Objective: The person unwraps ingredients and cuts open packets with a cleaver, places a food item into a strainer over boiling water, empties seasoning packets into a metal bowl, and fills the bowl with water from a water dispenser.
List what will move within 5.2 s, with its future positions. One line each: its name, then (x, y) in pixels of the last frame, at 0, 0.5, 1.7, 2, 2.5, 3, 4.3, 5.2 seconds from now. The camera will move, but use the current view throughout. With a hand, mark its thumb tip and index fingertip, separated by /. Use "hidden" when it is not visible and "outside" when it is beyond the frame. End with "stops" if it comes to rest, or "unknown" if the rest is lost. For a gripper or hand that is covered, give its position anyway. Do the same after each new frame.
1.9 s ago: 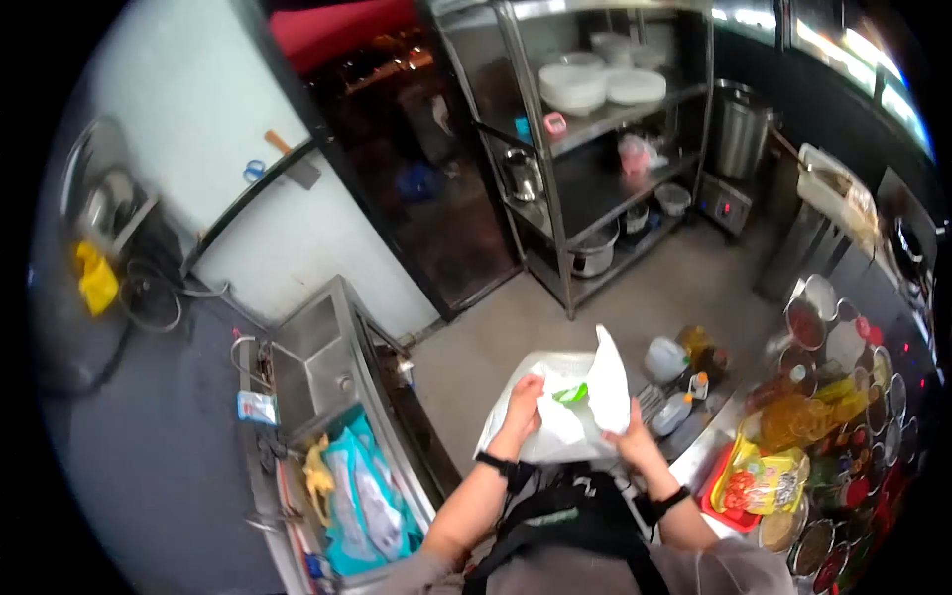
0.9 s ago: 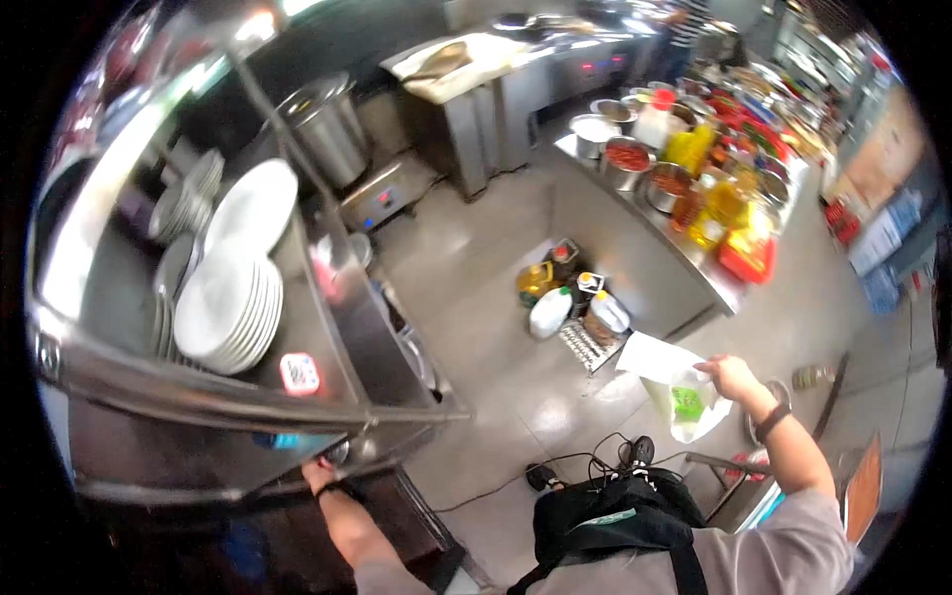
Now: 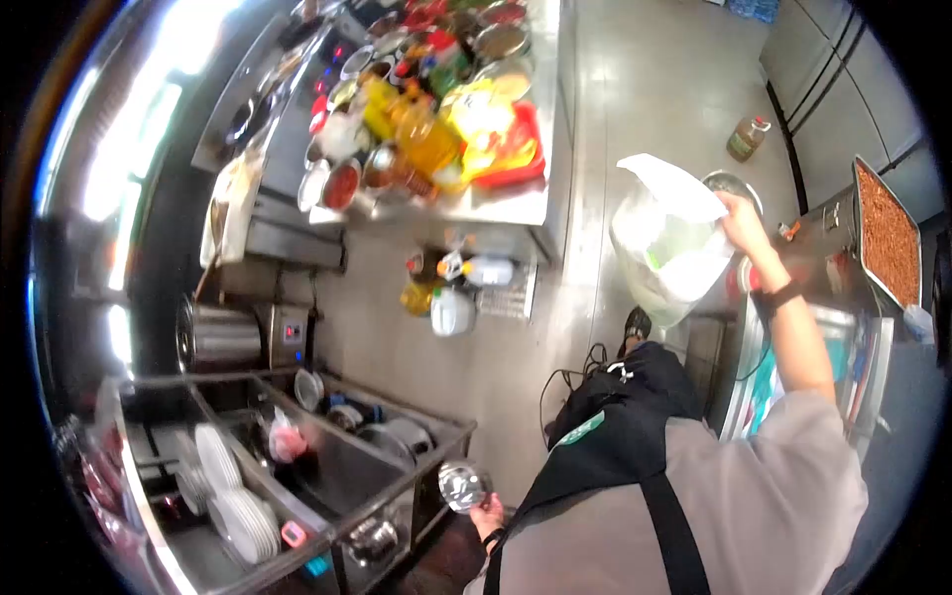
large white plastic bag with green label: (669, 241) (705, 63) outside outside outside outside hidden hidden
small shiny metal bowl: (463, 485) (592, 191) outside outside outside outside stops
left hand: (476, 496)/(485, 492) (585, 205)/(596, 215) outside outside outside outside outside outside
right hand: (723, 218)/(710, 200) (728, 55)/(719, 45) outside outside outside outside outside outside

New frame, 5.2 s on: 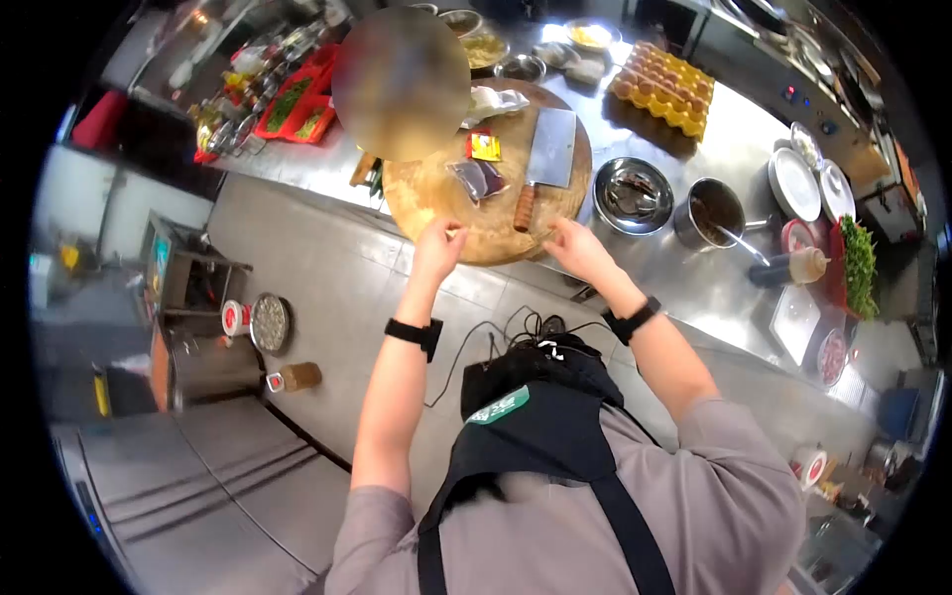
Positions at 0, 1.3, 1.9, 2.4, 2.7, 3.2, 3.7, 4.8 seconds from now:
yellow seasoning packet: (483, 146) (486, 152) (591, 188) (509, 211) (506, 189) (486, 181) (543, 203) (554, 188)
cleaver with wooden handle: (549, 155) (549, 155) (549, 155) (549, 155) (549, 155) (556, 162) (590, 164) (575, 229)
left hand: (465, 232)/(457, 227) (481, 139)/(487, 137) (463, 146)/(474, 147) (481, 160)/(486, 156) (497, 195)/(506, 175) (485, 173)/(480, 171) (548, 188)/(546, 183) (538, 197)/(547, 188)
right hand: (548, 245)/(553, 228) (531, 204)/(536, 186) (527, 161)/(533, 180) (516, 206)/(525, 207) (507, 199)/(517, 200) (522, 197)/(537, 189) (578, 209)/(591, 196) (577, 237)/(583, 244)

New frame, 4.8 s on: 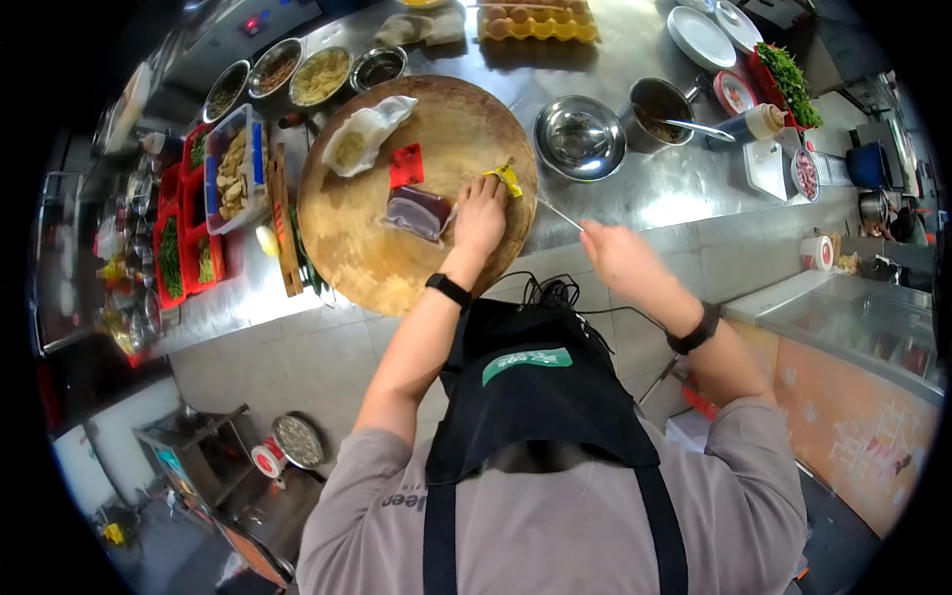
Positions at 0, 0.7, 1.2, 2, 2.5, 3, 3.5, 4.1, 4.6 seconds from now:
yellow seasoning packet: (506, 180) (500, 202) (495, 206) (578, 159) (597, 134) (594, 123) (599, 120) (587, 124) (552, 143)
cleaver with wooden handle: (558, 214) (527, 147) (480, 150) stops
left hand: (499, 202)/(500, 184) (488, 220)/(490, 214) (491, 217)/(490, 207) (582, 148)/(570, 142) (596, 121)/(583, 119) (580, 121)/(576, 118) (587, 120)/(588, 120) (481, 142)/(473, 136) (409, 162)/(396, 147)
right hand: (586, 237)/(590, 237) (583, 203)/(583, 188) (520, 190)/(512, 185) (637, 187)/(632, 186) (613, 142)/(612, 132) (617, 127)/(609, 121) (621, 120)/(612, 115) (607, 131)/(603, 125) (573, 146)/(567, 150)

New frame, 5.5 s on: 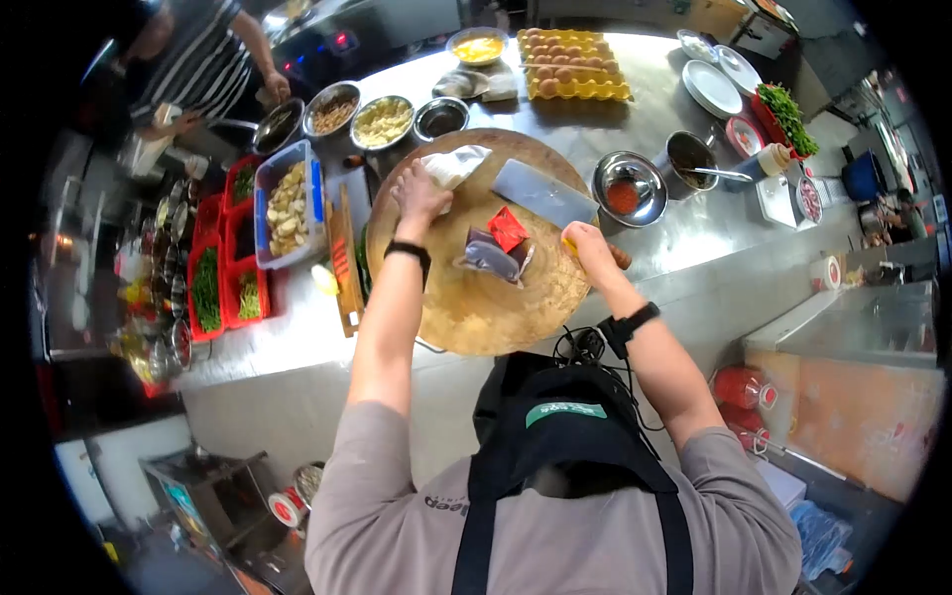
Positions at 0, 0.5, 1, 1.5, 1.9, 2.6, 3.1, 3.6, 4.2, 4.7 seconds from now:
white noodle wrapper: (445, 171) (696, 313) (825, 356) (861, 289) (879, 254) (872, 193) (874, 171) (875, 154) (854, 119) (837, 102)
bundle of yellow noodles: (421, 183) (666, 312) (818, 344) (857, 280) (876, 244) (872, 194) (874, 172) (875, 155) (856, 122) (836, 96)
left hand: (451, 194)/(420, 159) (675, 334)/(691, 267) (819, 362)/(839, 328) (857, 291)/(866, 268) (880, 256)/(881, 240) (879, 200)/(882, 187) (881, 176)/(881, 172) (880, 157)/(880, 156) (861, 124)/(858, 121) (847, 104)/(842, 100)
right hand: (568, 232)/(565, 239) (725, 305)/(706, 312) (846, 350)/(835, 348) (875, 283)/(869, 282) (889, 253)/(885, 252) (876, 192)/(873, 195) (877, 171)/(876, 175) (878, 150)/(876, 152) (859, 112)/(856, 114) (838, 90)/(833, 89)

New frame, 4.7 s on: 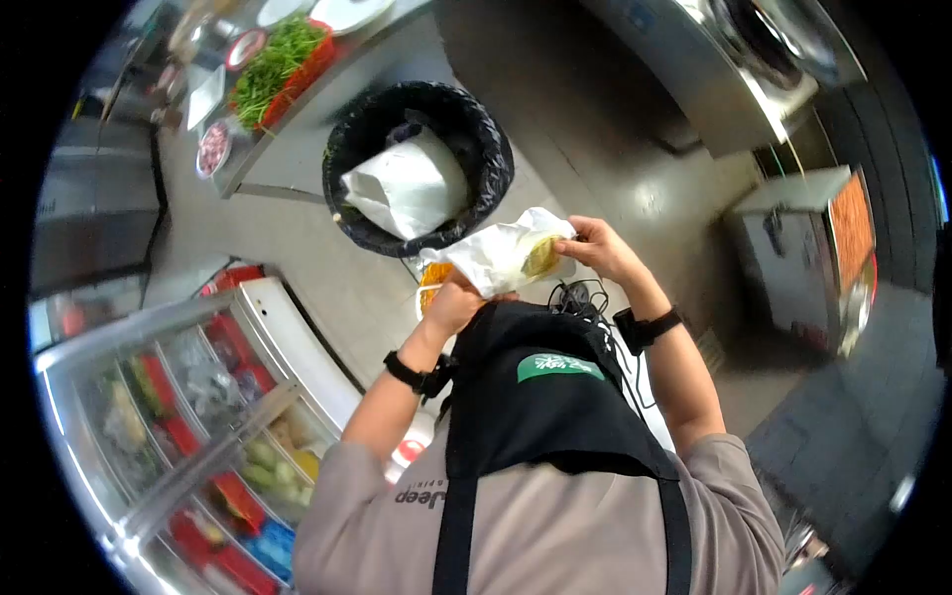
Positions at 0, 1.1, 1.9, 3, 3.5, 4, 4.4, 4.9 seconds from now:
bundle of yellow noodles: (541, 256) (493, 30) outside outside outside outside outside outside
left hand: (500, 288)/(505, 260) outside outside unknown
right hand: (557, 249)/(554, 233) outside outside unknown

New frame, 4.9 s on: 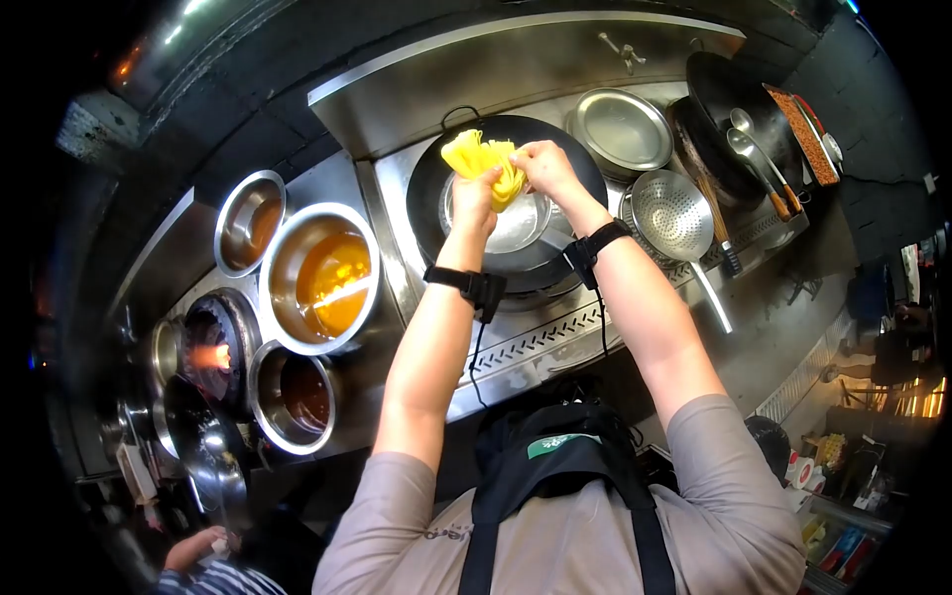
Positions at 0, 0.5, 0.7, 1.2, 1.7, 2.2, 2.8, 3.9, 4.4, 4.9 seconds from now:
bundle of yellow noodles: (483, 164) (483, 158) (483, 157) (494, 154) (493, 163) (490, 158) (490, 204) (490, 204) hidden hidden
left hand: (500, 166)/(486, 150) (490, 158)/(482, 145) (490, 155)/(484, 141) (494, 150)/(491, 139) (495, 157)/(492, 144) (483, 146)/(481, 142) (496, 156)/(467, 137) (820, 408)/(819, 403) (867, 348)/(865, 348) (894, 378)/(892, 377)
right hand: (511, 156)/(513, 162) (510, 158)/(503, 157) (504, 155)/(501, 158) (507, 152)/(504, 152) (500, 156)/(496, 156) (497, 154)/(497, 152) (538, 156)/(537, 140) (809, 422)/(806, 417) (860, 387)/(857, 385) (881, 410)/(877, 409)

